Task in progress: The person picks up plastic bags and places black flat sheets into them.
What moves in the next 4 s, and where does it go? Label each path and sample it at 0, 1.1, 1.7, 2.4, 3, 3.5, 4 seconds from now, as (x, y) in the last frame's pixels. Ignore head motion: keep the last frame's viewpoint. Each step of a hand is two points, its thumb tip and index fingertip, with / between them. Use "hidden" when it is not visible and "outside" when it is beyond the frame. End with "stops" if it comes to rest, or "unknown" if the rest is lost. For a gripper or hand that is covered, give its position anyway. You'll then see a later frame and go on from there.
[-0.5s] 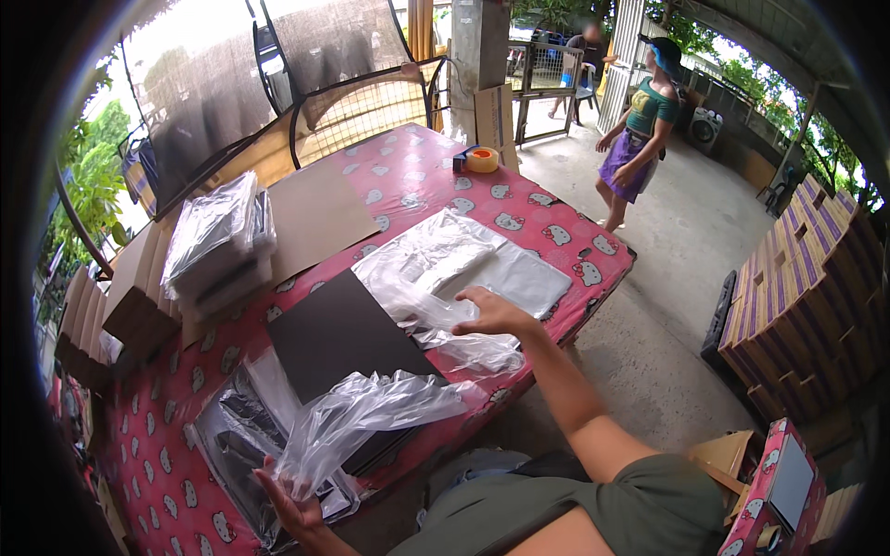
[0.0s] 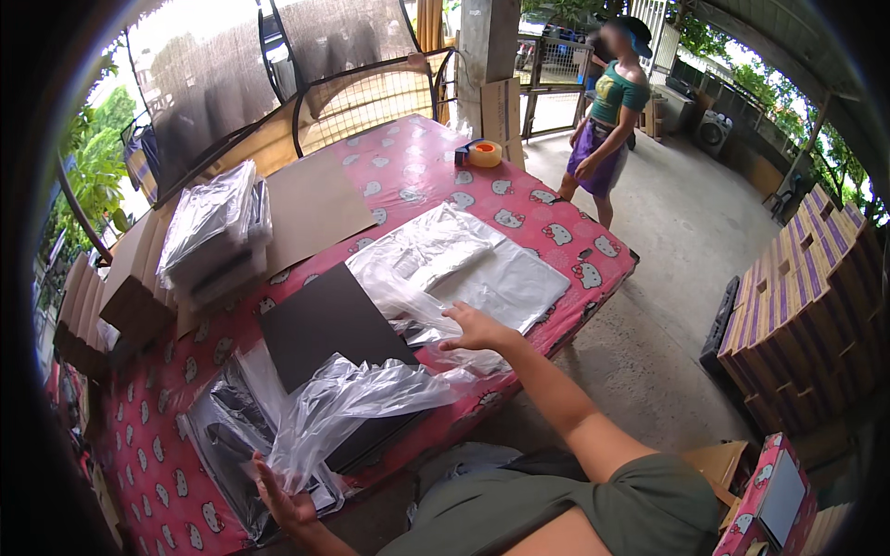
clear plastic bag: (355, 399) (379, 380) (418, 456) (478, 453) (688, 387) (723, 337) (732, 256)
left hand: (259, 466)/(258, 449) (269, 411)/(268, 405) (351, 464)/(355, 456) (442, 428)/(445, 427) (676, 349)/(674, 352) (714, 304)/(713, 309) (728, 243)/(725, 247)
right hand: (442, 348)/(443, 310) (462, 361)/(467, 328) (391, 458)/(378, 418) (495, 444)/(505, 429) (707, 398)/(711, 401) (737, 337)/(740, 338) (755, 270)/(758, 270)

